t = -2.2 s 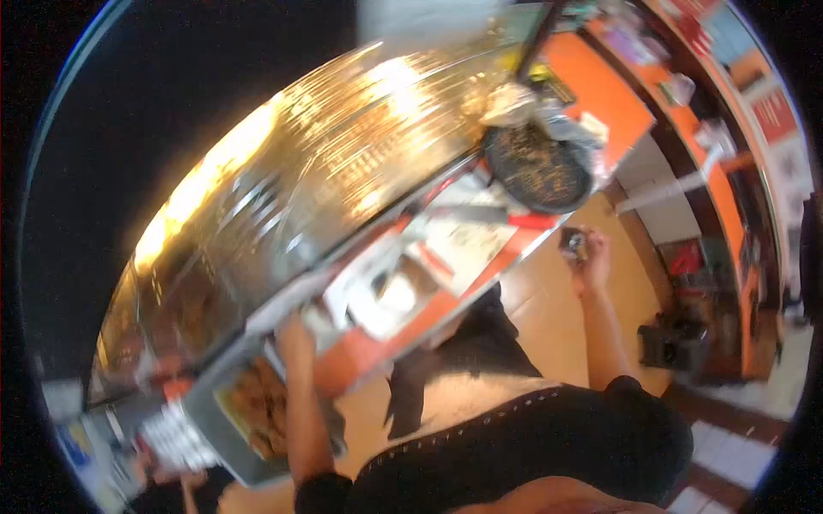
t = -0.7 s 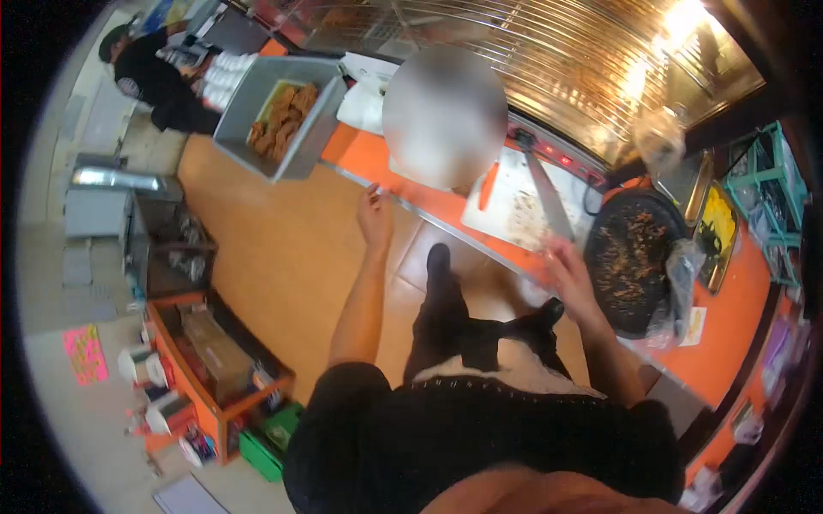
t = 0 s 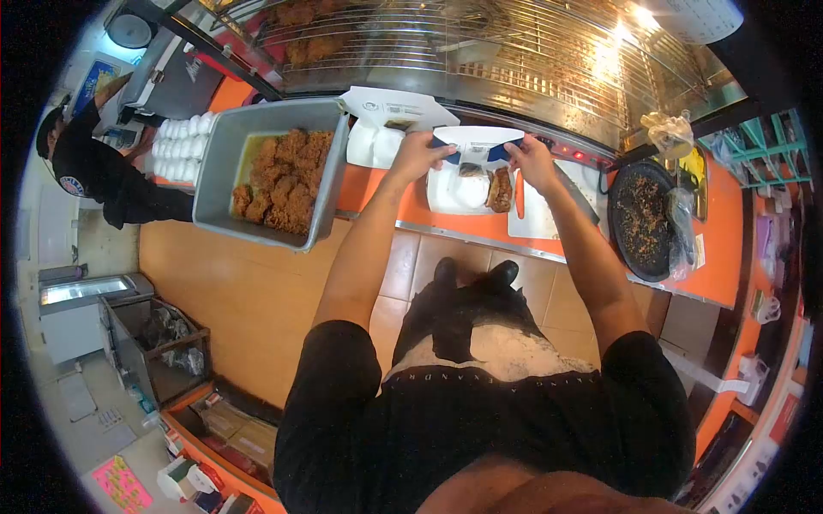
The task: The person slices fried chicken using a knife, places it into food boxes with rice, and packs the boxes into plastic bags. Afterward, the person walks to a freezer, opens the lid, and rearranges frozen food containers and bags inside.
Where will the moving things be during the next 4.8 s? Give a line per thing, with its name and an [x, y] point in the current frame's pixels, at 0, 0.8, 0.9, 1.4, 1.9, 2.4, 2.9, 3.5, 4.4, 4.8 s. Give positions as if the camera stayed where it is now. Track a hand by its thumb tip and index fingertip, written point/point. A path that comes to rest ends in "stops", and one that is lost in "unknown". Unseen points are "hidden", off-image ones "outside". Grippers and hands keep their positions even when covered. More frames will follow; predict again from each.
left hand: [453, 155]/[448, 149] [454, 133]/[448, 133] [454, 131]/[450, 128] [431, 198]/[435, 186] [428, 213]/[435, 191] [430, 212]/[430, 189] [430, 198]/[429, 181] [428, 183]/[430, 173] [449, 217]/[451, 177] [446, 222]/[460, 189]
right hand: [506, 149]/[504, 144] [506, 138]/[504, 133] [503, 137]/[502, 134] [521, 197]/[514, 185] [510, 200]/[508, 176] [504, 199]/[504, 177] [512, 193]/[507, 169] [503, 193]/[502, 173] [508, 214]/[500, 189] [511, 225]/[495, 199]

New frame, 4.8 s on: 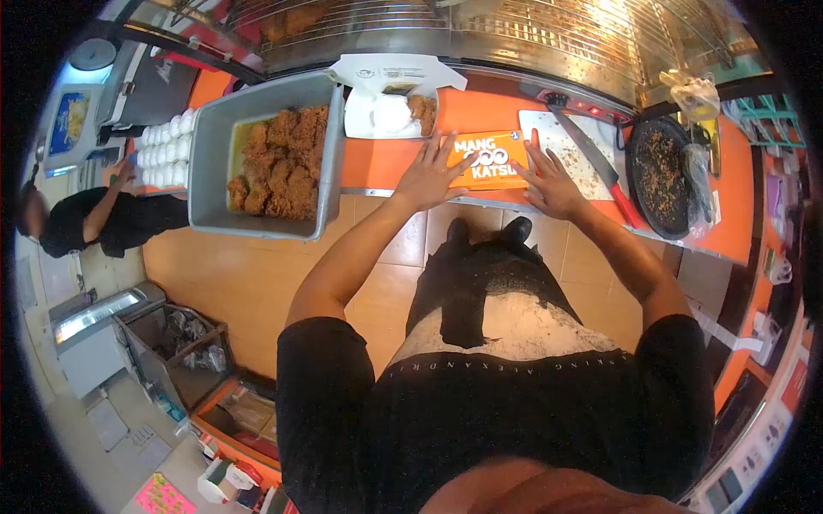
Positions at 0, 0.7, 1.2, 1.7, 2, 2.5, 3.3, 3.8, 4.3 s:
orange Mang Katsu food box: [486, 161] [485, 156] [486, 164] [692, 219] [729, 228] [732, 193] stops
orange Mang Katsu food box: [391, 105] [391, 105] [391, 105] [391, 105] [391, 105] [393, 105] [456, 158] [462, 148] [461, 147]
left hand: [464, 191]/[477, 154] [467, 185]/[481, 153] [473, 195]/[473, 156] [534, 212]/[521, 179] [464, 198]/[448, 187] [394, 132]/[380, 147] [405, 165]/[387, 165] [424, 145]/[417, 119] [429, 120]/[420, 108]
right hand: [533, 189]/[515, 163] [525, 178]/[512, 157] [509, 191]/[496, 197] [708, 240]/[698, 224] [736, 238]/[732, 234] [754, 220]/[749, 212] [512, 123]/[519, 114] [495, 126]/[486, 108] [484, 98]/[482, 86]

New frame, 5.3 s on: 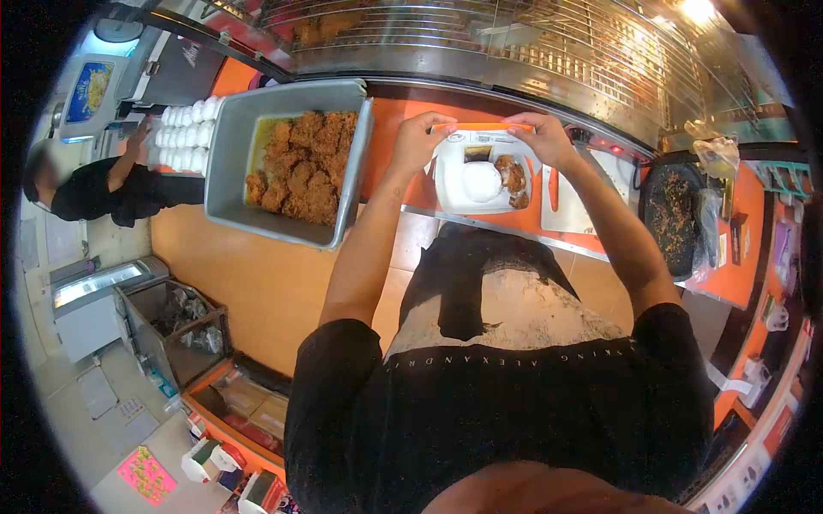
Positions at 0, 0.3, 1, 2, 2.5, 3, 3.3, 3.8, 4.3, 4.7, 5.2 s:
orange Mang Katsu food box: [482, 172] [486, 177] [488, 182] [486, 183] [489, 185] [491, 191] [494, 189] [496, 187] [494, 189] [495, 188] [505, 191]
left hand: [454, 130]/[453, 121] [435, 173]/[438, 159] [449, 201]/[442, 175] [443, 188]/[442, 168] [463, 206]/[441, 175] [467, 216]/[462, 176] [468, 219]/[463, 174] [471, 216]/[465, 173] [468, 219]/[475, 184] [471, 221]/[484, 193] [478, 221]/[483, 184]
right hand: [508, 130]/[505, 125] [538, 173]/[524, 154] [531, 189]/[524, 163] [527, 191]/[525, 166] [534, 202]/[534, 173] [529, 207]/[529, 185] [534, 189]/[535, 165] [525, 194]/[531, 167] [528, 215]/[525, 188] [529, 214]/[518, 192] [517, 214]/[539, 192]

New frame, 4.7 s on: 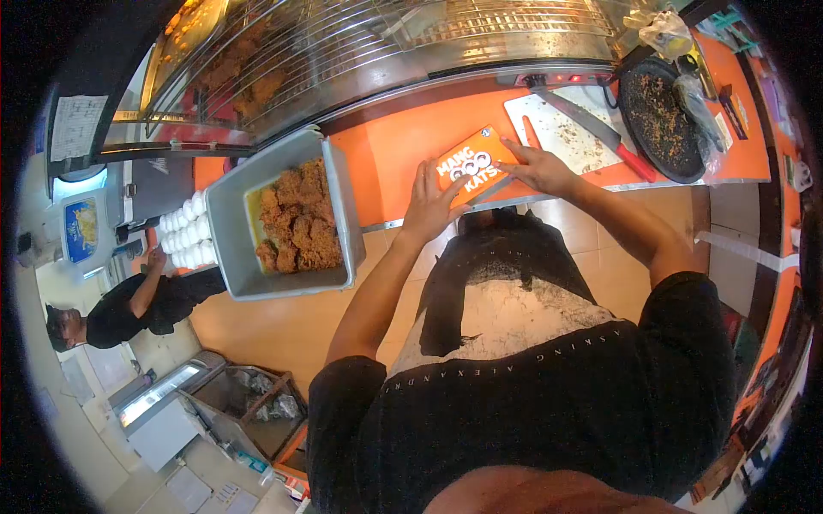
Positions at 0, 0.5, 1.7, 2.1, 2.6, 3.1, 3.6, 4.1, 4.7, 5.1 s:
orange Mang Katsu food box: [473, 168] [476, 166] [758, 177] [749, 156] stops
left hand: [466, 208]/[466, 177] [473, 205]/[462, 169] [757, 198]/[759, 184] [750, 132]/[756, 119] [746, 124]/[751, 112] unknown
right hand: [518, 178]/[497, 162] [506, 183]/[517, 153] [767, 188]/[759, 184] [755, 170]/[754, 174] unknown

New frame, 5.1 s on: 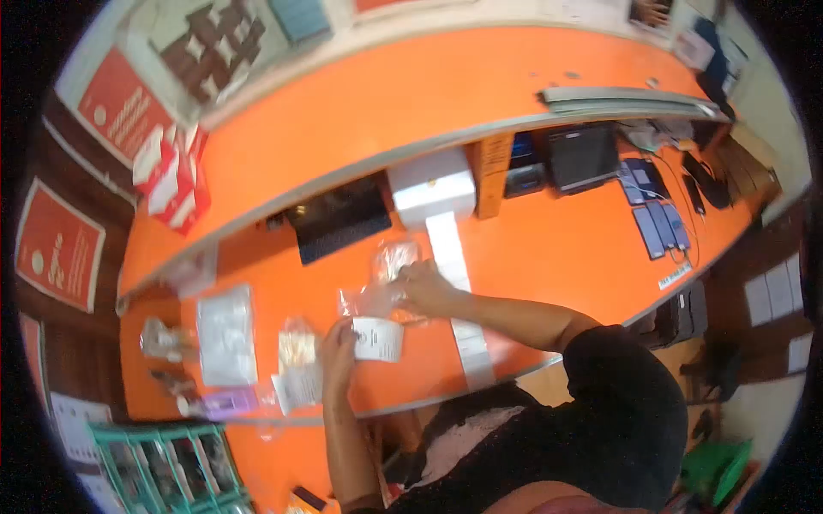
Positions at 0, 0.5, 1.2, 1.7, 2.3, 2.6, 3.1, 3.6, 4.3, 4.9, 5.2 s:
clear plastic bag with orange and blue food box and receipt: [390, 285] [456, 287] [680, 60] [663, 65] [662, 62] hidden hidden hidden hidden hidden hidden
left hand: [354, 332]/[354, 321] [329, 417]/[324, 404] [502, 377]/[500, 372] [550, 377]/[547, 376] [544, 423]/[550, 423] [540, 469]/[540, 469] outside outside outside stops
right hand: [398, 308]/[394, 290] [453, 271]/[439, 249] [698, 54]/[701, 56] [675, 53]/[680, 56] [675, 69]/[679, 69] [666, 107]/[660, 100] outside outside [308, 502]/[304, 505] [223, 403]/[230, 398] [210, 397]/[217, 392]

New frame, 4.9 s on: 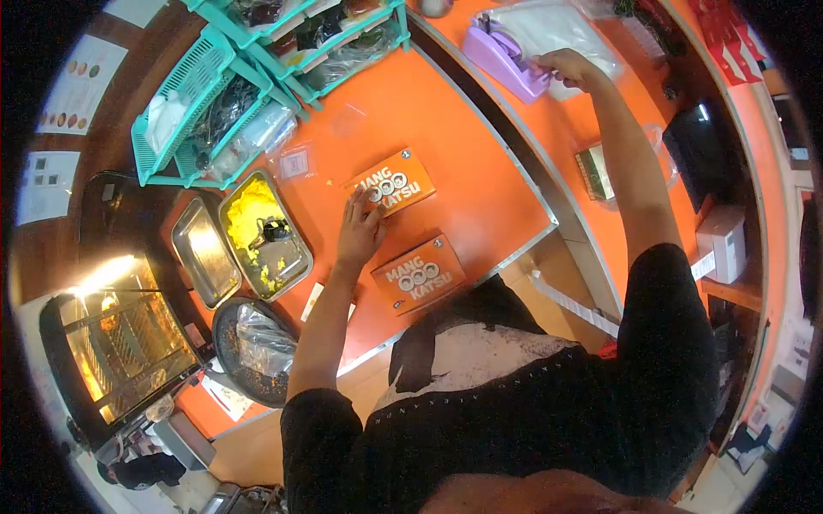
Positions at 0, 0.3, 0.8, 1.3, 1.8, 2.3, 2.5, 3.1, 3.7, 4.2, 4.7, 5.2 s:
orange Mang Katsu food box: [418, 274] [418, 274] [418, 274] [418, 274] [418, 274] [425, 272] [425, 272] [424, 256] [432, 219] [435, 218] [465, 184] [490, 169]
left hand: [380, 222]/[382, 207] [380, 223]/[384, 206] [391, 215]/[386, 201] [407, 202]/[396, 194] [403, 200]/[405, 187] [435, 294]/[423, 254] [434, 296]/[428, 264] [437, 289]/[432, 259] [446, 246]/[442, 233] [447, 247]/[451, 232] [478, 211]/[473, 187] [479, 186]/[476, 175]
right hand: [532, 63]/[534, 70] [545, 47]/[553, 57] [557, 95]/[560, 94] [413, 187]/[421, 199] [416, 192]/[422, 200] [544, 56]/[546, 57] [535, 64]/[537, 69] [553, 86]/[556, 92] [451, 240]/[459, 249] [455, 238]/[466, 237] [607, 88]/[610, 84] [596, 66]/[595, 65]

